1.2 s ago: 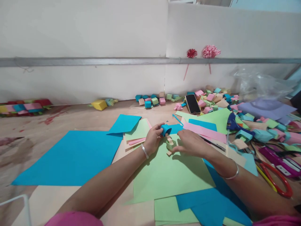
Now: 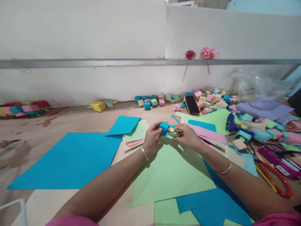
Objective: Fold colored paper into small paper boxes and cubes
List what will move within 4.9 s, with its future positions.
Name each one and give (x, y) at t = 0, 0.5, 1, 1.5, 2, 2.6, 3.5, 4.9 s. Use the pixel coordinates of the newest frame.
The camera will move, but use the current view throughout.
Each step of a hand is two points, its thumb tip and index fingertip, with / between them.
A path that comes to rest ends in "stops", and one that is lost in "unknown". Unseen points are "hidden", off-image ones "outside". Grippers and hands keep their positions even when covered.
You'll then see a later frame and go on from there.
small blue paper box: (164, 128) (172, 131) (165, 128) (168, 129) (169, 129) (167, 128) (168, 128) (168, 137)
small green and peach folded paper box: (173, 132) (178, 132) (173, 129) (175, 130) (174, 130) (174, 129) (174, 128) (173, 139)
left hand: (164, 128)/(163, 123) (171, 135)/(170, 126) (165, 128)/(163, 121) (167, 131)/(166, 123) (168, 131)/(166, 123) (166, 128)/(165, 122) (167, 127)/(168, 124) (170, 127)/(170, 136)
right hand: (174, 139)/(173, 133) (177, 139)/(174, 133) (176, 133)/(170, 124) (176, 134)/(173, 129) (176, 129)/(173, 128) (176, 134)/(172, 125) (175, 132)/(173, 125) (173, 140)/(165, 128)

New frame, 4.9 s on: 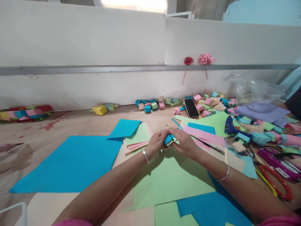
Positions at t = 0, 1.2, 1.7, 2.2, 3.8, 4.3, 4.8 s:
small blue paper box: (168, 139) (169, 129) (168, 102) hidden (168, 104) stops
left hand: (170, 129)/(170, 138) (170, 138)/(162, 124) (166, 142)/(169, 135) stops
right hand: (173, 142)/(166, 131) (171, 130)/(168, 122) (167, 101)/(167, 100) unknown

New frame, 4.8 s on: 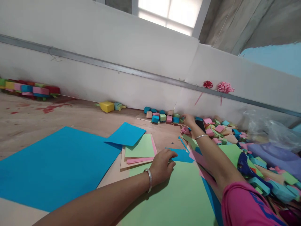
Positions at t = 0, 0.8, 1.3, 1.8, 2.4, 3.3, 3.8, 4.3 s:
left hand: (174, 164)/(178, 159) (196, 192)/(192, 194) (179, 209)/(171, 194) (181, 213)/(174, 200) outside/(173, 224) outside outside unknown
right hand: (180, 117)/(181, 115) (209, 213)/(199, 200) (178, 201)/(166, 192) (182, 207)/(171, 198) (185, 212)/(170, 211) (184, 198)/(189, 206) (186, 198)/(188, 204) (190, 215)/outside

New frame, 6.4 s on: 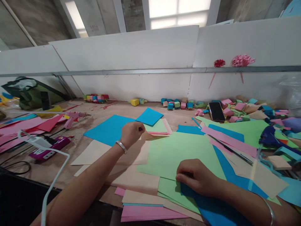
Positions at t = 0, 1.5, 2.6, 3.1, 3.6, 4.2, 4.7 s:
peach square paper sheet: (151, 135) (151, 124) (178, 133) (181, 138) (180, 156) stops
left hand: (142, 130)/(144, 132) (142, 120)/(141, 121) (158, 114)/(153, 118) (174, 164)/(177, 165) (181, 164)/(181, 167) (182, 161)/(183, 169) (181, 168)/(188, 167)
right hand: (176, 178)/(181, 183) (176, 178)/(181, 183) (208, 144)/(202, 135) (206, 131)/(205, 124) (205, 133)/(200, 132) (182, 166)/(175, 161) (179, 197)/(168, 189)

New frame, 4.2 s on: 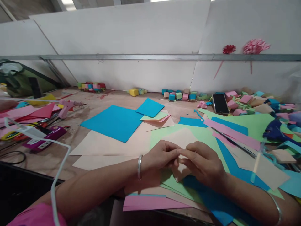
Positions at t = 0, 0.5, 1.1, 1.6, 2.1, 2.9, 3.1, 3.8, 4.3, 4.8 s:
peach square paper sheet: (181, 146) (181, 146) (181, 146) (181, 146) (179, 145) (178, 130) (178, 130) (179, 135) (182, 142) (181, 135)
left hand: (186, 153)/(186, 161) (183, 160)/(191, 159) (181, 160)/(191, 161) (163, 132)/(171, 128) (167, 127)/(170, 130) (170, 133)/(169, 125) (168, 130)/(169, 127) (166, 138)/(168, 143) (166, 143)/(167, 145) (166, 141)/(164, 144)
right hand: (185, 158)/(178, 153) (184, 191)/(172, 182) (183, 201)/(176, 200) (183, 186)/(172, 166) (182, 167)/(178, 167) (201, 129)/(201, 129) (201, 128)/(202, 127) (197, 138)/(190, 140) (197, 145)/(188, 146) (196, 142)/(192, 146)

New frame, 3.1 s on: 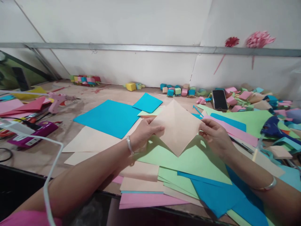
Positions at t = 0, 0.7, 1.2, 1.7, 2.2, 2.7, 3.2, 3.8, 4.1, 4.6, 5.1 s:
peach square paper sheet: (176, 127) (178, 131) (180, 139) (180, 131) (174, 125) (173, 129) stops
left hand: (167, 126)/(167, 124) (164, 134)/(166, 140) (164, 139)/(165, 142) (164, 137)/(161, 141) (168, 131)/(158, 134) (166, 132)/(167, 131) (165, 132)/(163, 137) (165, 132)/(168, 135) (165, 132)/(168, 136) (166, 133)/(165, 138) (165, 135)/(164, 140)
right hand: (200, 124)/(201, 123) (196, 135)/(189, 136) (195, 142)/(186, 143) (195, 139)/(190, 142) (186, 127)/(191, 133) stops

